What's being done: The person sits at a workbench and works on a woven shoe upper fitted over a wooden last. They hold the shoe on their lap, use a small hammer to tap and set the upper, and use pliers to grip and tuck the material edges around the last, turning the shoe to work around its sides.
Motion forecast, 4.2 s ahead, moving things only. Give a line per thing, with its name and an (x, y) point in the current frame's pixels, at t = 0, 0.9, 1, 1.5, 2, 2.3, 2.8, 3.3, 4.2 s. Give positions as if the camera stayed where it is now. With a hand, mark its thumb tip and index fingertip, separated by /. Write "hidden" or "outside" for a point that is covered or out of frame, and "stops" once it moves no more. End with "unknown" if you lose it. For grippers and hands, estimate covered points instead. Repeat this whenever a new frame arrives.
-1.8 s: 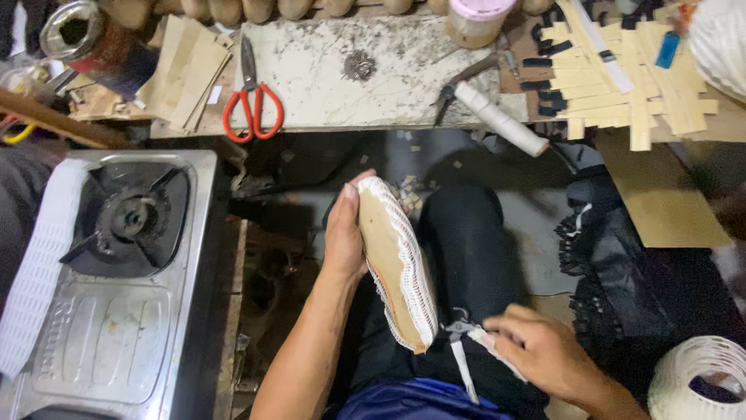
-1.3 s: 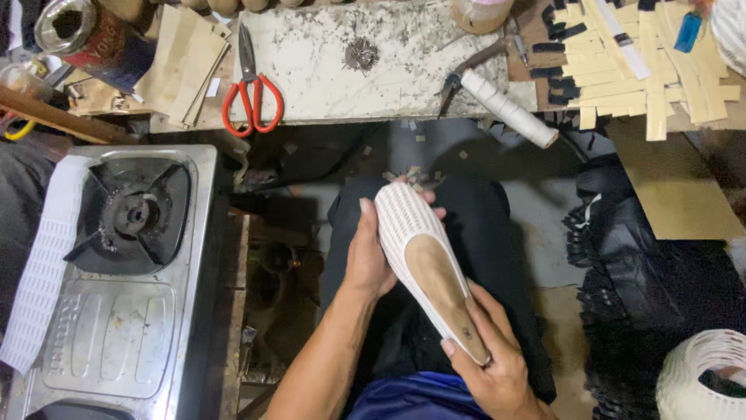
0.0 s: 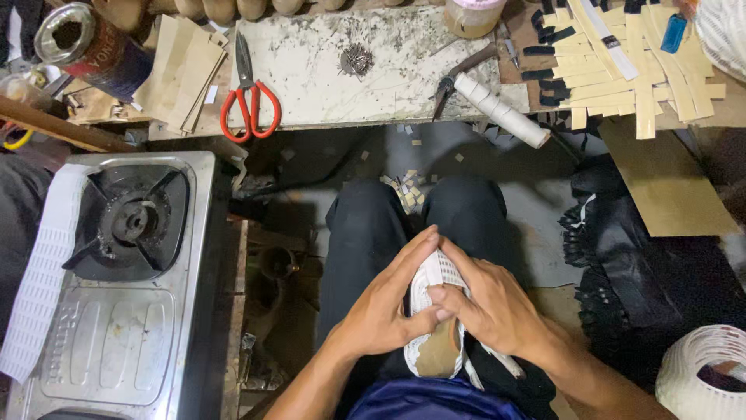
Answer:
white woven shoe on wooden last: (436, 313) (417, 216) (421, 219) (431, 224) (429, 226) (429, 223) (426, 221) (413, 219) (433, 223)
pliers with white-wrapped handles: (480, 359) (538, 311) (511, 308) (418, 286) (414, 295) (420, 276) (470, 162) (421, 130) (436, 281)
left hand: (442, 316)/(434, 238) (378, 246)/(361, 219) (381, 257)/(372, 228) (385, 269)/(397, 231) (383, 275)/(397, 238) (376, 265)/(391, 232) (389, 265)/(397, 231) (382, 266)/(388, 233) (397, 275)/(407, 247)
right hand: (432, 288)/(435, 233) (515, 333)/(530, 284) (499, 334)/(496, 298) (423, 303)/(406, 282) (411, 304)/(402, 299) (421, 287)/(408, 259) (482, 174)/(480, 161) (432, 150)/(435, 134) (441, 296)/(440, 267)

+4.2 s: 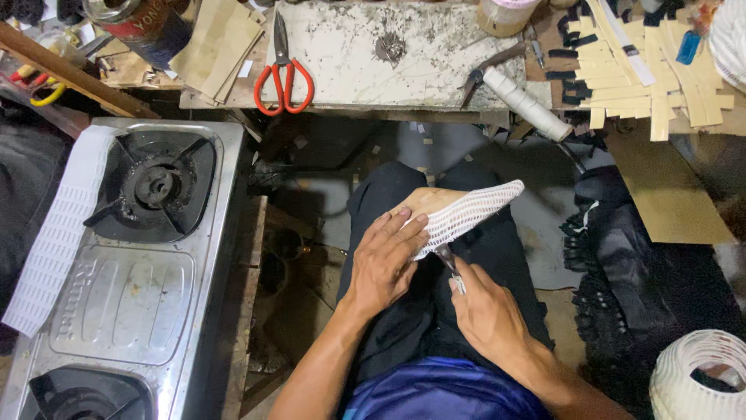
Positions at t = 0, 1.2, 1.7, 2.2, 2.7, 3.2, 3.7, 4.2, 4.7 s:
pliers with white-wrapped handles: (452, 270) (471, 263) (470, 269) (470, 264) (484, 252) (497, 247) (498, 247) (515, 246) (471, 225)
left hand: (413, 263)/(426, 235) (429, 253)/(448, 219) (427, 251)/(440, 216) (438, 237)/(461, 200) (438, 238)/(458, 199) (441, 233)/(459, 192) (443, 228)/(456, 189) (441, 225)/(454, 187) (389, 230)/(392, 203)
right hand: (453, 286)/(453, 258) (476, 284)/(473, 253) (475, 286)/(472, 249) (464, 277)/(459, 263) (482, 260)/(477, 228) (496, 262)/(497, 239) (488, 255)/(496, 249) (495, 250)/(501, 245) (468, 240)/(481, 242)

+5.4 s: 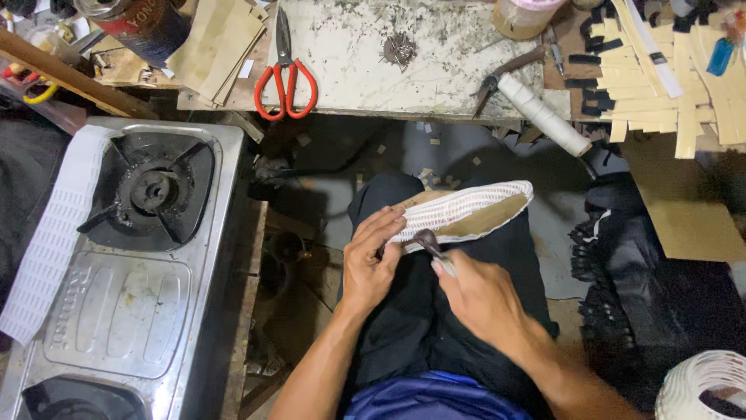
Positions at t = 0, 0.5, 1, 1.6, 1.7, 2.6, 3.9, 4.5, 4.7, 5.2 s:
white woven shoe on wooden last: (457, 216) (451, 216) (440, 299) (447, 300) (452, 306) (445, 307) (441, 315) (435, 246) (432, 245) (424, 240)
pliers with white-wrapped handles: (439, 255) (459, 249) (479, 286) (482, 291) (485, 288) (487, 295) (476, 320) (471, 265) (451, 250) (424, 264)
left hand: (393, 241)/(403, 220) (392, 236)/(401, 217) (441, 279)/(451, 229) (448, 268)/(457, 223) (458, 279)/(468, 228) (447, 255)/(455, 249) (442, 294)/(436, 253) (438, 268)/(422, 230) (430, 259)/(418, 217) (398, 249)/(397, 217)
right hand: (437, 266)/(450, 266) (453, 257)/(463, 253) (477, 299)/(473, 306) (483, 305)/(470, 298) (488, 303)/(477, 289) (489, 312)/(483, 306) (479, 332)/(462, 324) (473, 280)/(462, 245) (470, 283)/(462, 232) (433, 287)/(426, 238)

